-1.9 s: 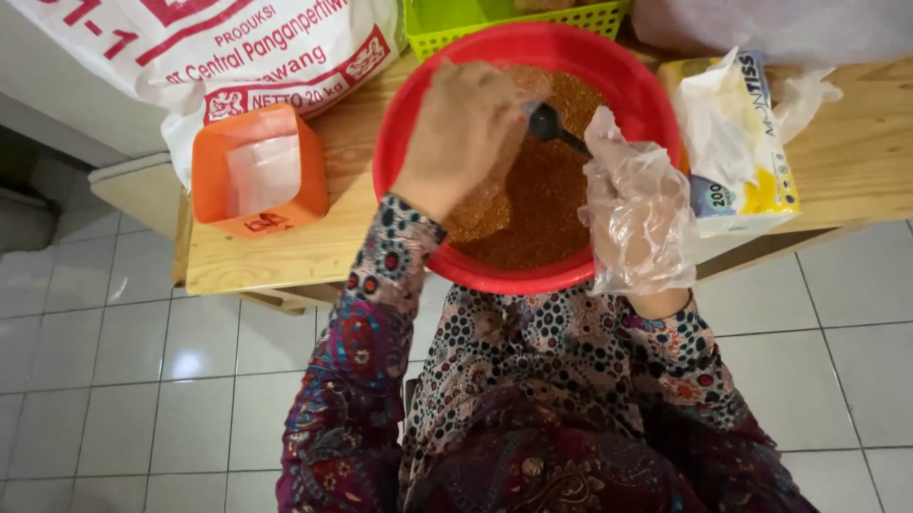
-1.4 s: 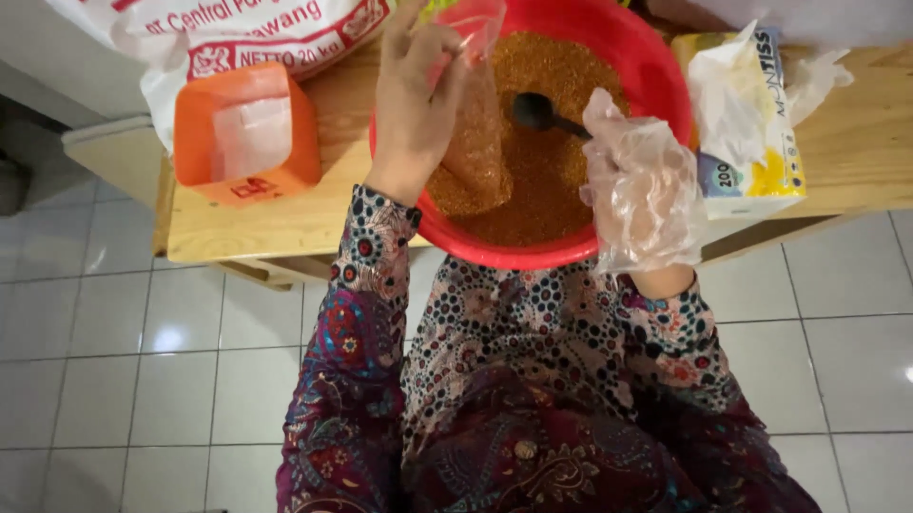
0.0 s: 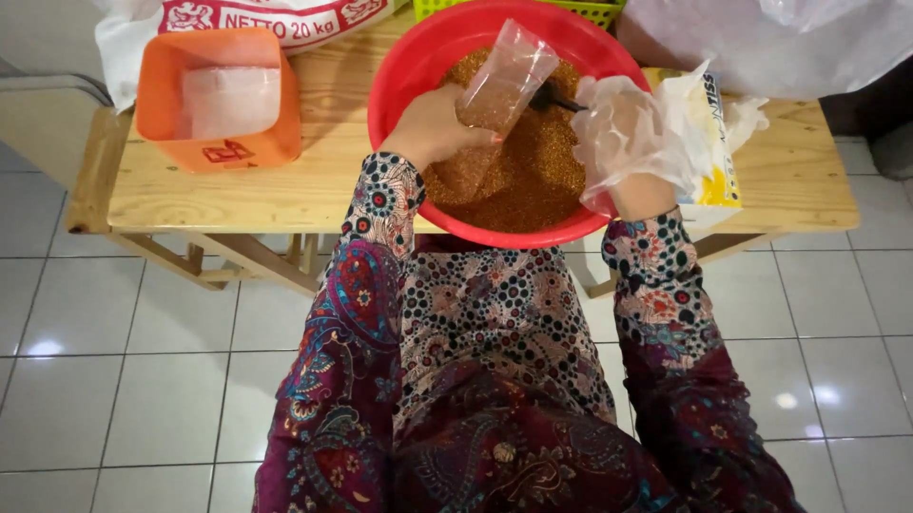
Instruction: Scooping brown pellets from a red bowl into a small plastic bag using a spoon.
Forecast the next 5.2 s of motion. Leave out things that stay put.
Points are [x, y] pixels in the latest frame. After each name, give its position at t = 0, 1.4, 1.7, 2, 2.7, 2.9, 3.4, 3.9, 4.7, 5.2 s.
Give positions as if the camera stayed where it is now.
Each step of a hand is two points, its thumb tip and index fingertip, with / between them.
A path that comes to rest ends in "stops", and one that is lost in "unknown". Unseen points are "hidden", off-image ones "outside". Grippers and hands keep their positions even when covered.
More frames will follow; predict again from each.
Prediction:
black spoon: [558, 100] [603, 48] [568, 101] [590, 62] [569, 101] [569, 98] [602, 28] [569, 99] [598, 42] [575, 99]
left hand: [499, 141]/[476, 97] [501, 139]/[478, 104] [502, 141]/[478, 104] [502, 139]/[473, 100] [502, 140]/[480, 104] [502, 140]/[477, 103] [503, 139]/[474, 102] [505, 139]/[476, 100] [501, 140]/[473, 105] [502, 140]/[482, 116]
right hand: [684, 112]/[645, 109] [703, 87]/[689, 89] [669, 101]/[654, 97] [707, 92]/[691, 81] [642, 102]/[621, 100] [651, 102]/[623, 96] [695, 73]/[667, 65] [703, 178]/[650, 99] [655, 72]/[661, 95] [661, 114]/[641, 112]

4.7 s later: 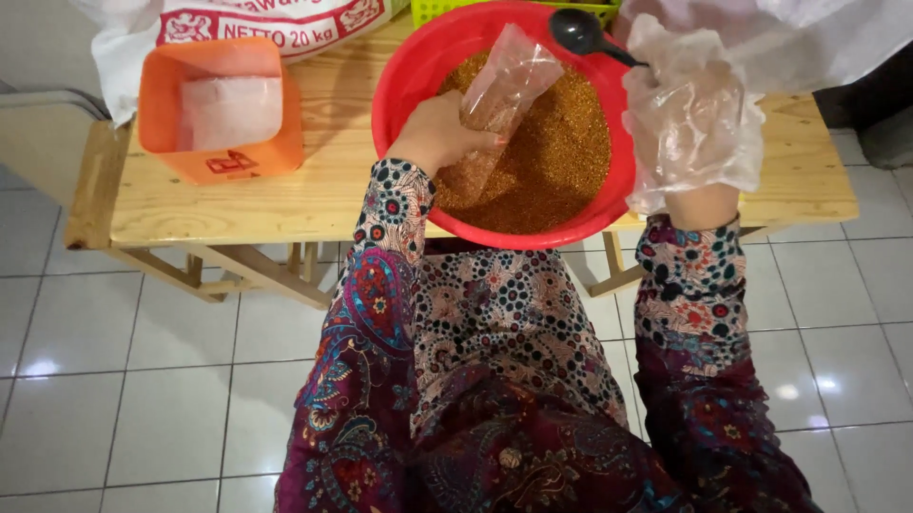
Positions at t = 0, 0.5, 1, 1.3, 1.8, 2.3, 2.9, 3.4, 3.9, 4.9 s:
black spoon: [596, 43] [575, 100] [580, 41] [594, 75] [576, 74] [580, 79] [570, 112] [588, 62] [583, 94] [580, 90]
left hand: [501, 143]/[471, 109] [502, 143]/[481, 119] [502, 139]/[478, 118] [497, 139]/[477, 119] [495, 137]/[478, 121] [497, 137]/[477, 111] [516, 131]/[486, 107] [513, 129]/[499, 108] [516, 110]/[490, 70] [515, 116]/[497, 90]
right hand: [654, 71]/[661, 94] [661, 112]/[641, 111] [597, 79]/[600, 68] [620, 172]/[643, 102] [597, 92]/[600, 108] [648, 134]/[647, 120] [649, 136]/[641, 120] [618, 113]/[614, 112] [695, 179]/[634, 98] [646, 139]/[620, 104]

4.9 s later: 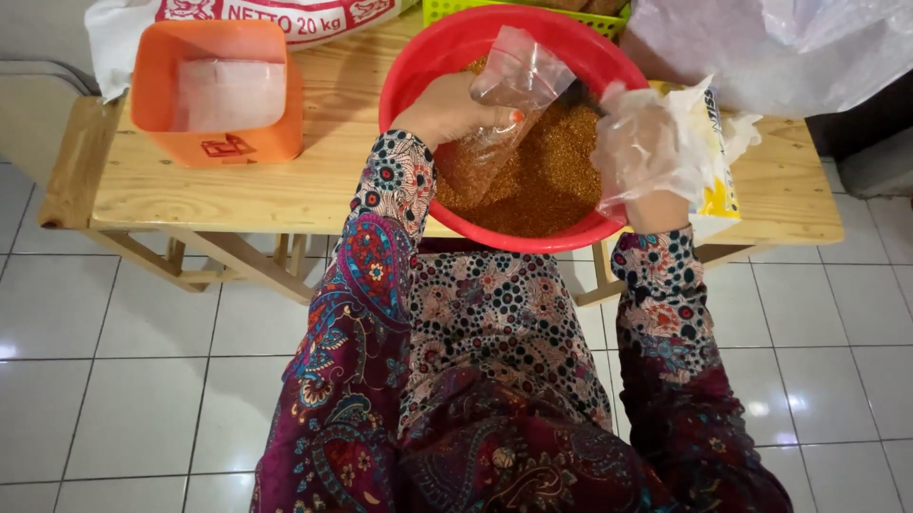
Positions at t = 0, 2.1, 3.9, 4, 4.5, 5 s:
black spoon: [588, 98] [571, 117] [597, 74] [598, 82] [582, 96] [592, 67]
left hand: [521, 120]/[503, 94] [517, 121]/[502, 83] [518, 123]/[494, 82] [517, 124]/[492, 77] [516, 123]/[491, 81] [517, 122]/[498, 88]
right hand: [649, 151]/[626, 115] [692, 182]/[624, 121] [676, 174]/[658, 124] [681, 197]/[657, 117] [652, 115]/[634, 115] [672, 140]/[648, 122]

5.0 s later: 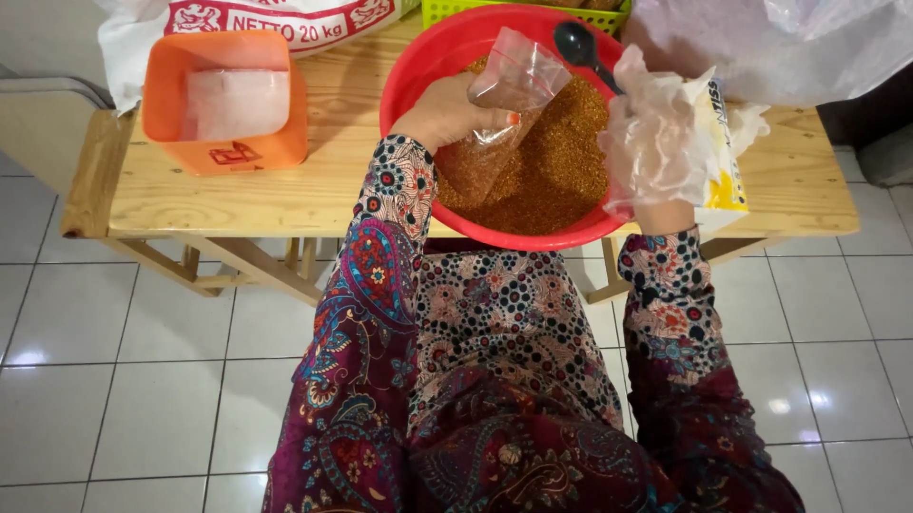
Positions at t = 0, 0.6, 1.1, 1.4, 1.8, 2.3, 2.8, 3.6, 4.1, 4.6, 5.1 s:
black spoon: [592, 63] [581, 87] [590, 63] [575, 107] [598, 50] [592, 83] [604, 93] [603, 88] [588, 106] [587, 71] [588, 71]
left hand: [518, 121]/[499, 87] [517, 122]/[497, 75] [517, 121]/[500, 87] [520, 120]/[497, 69] [518, 120]/[496, 72] [516, 123]/[491, 76] [517, 122]/[493, 71] [514, 124]/[488, 74] [514, 123]/[488, 75] [515, 123]/[490, 78] [519, 125]/[504, 98]
right hand: [676, 134]/[651, 117] [660, 108]/[623, 107] [669, 116]/[655, 118] [663, 110]/[629, 97] [641, 79]/[626, 99] [704, 192]/[666, 113] [706, 201]/[672, 116] [713, 155]/[646, 123] [691, 127]/[637, 112] [633, 94]/[616, 87] [663, 131]/[654, 117]

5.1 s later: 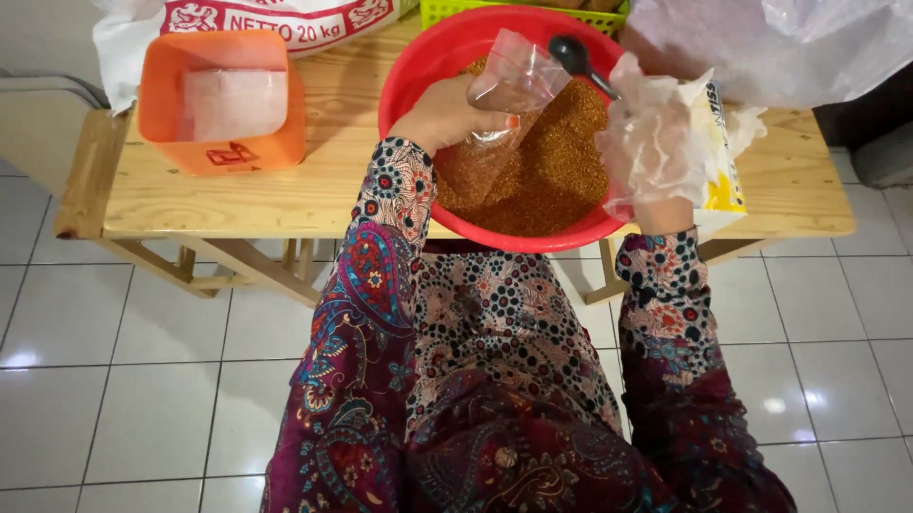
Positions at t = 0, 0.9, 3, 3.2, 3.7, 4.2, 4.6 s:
black spoon: [586, 71] [585, 58] [581, 83] [574, 112] [578, 56] [571, 110] [579, 63]
left hand: [516, 125]/[502, 98] [517, 125]/[499, 90] [515, 125]/[501, 85] [517, 125]/[492, 75] [517, 125]/[495, 79] [516, 121]/[508, 99] [518, 120]/[501, 78]
right hand: [661, 132]/[652, 118] [667, 116]/[656, 119] [658, 116]/[631, 105] [659, 109]/[614, 108] [629, 89]/[609, 67] [675, 137]/[619, 101] [626, 124]/[624, 126]

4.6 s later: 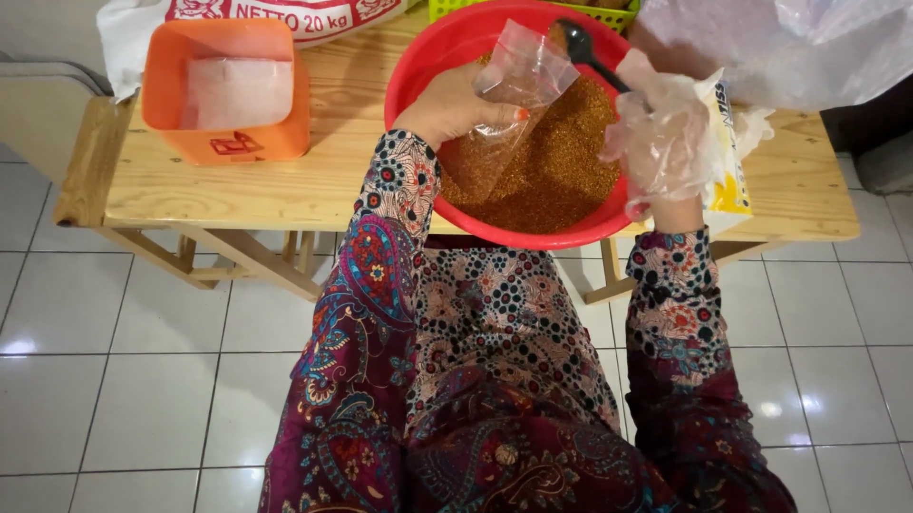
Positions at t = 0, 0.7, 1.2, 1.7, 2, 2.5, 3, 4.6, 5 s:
black spoon: [591, 60] [581, 107] [601, 35] [586, 89] [583, 94] [621, 50] [578, 100] [598, 46] [591, 61]
right hand: [637, 122]/[634, 125] [605, 101]/[592, 98] [693, 140]/[647, 73] [655, 125]/[651, 67] [670, 101]/[620, 98] [699, 141]/[704, 100] [650, 102]/[615, 102] [631, 95]/[630, 101] [684, 146]/[649, 114]

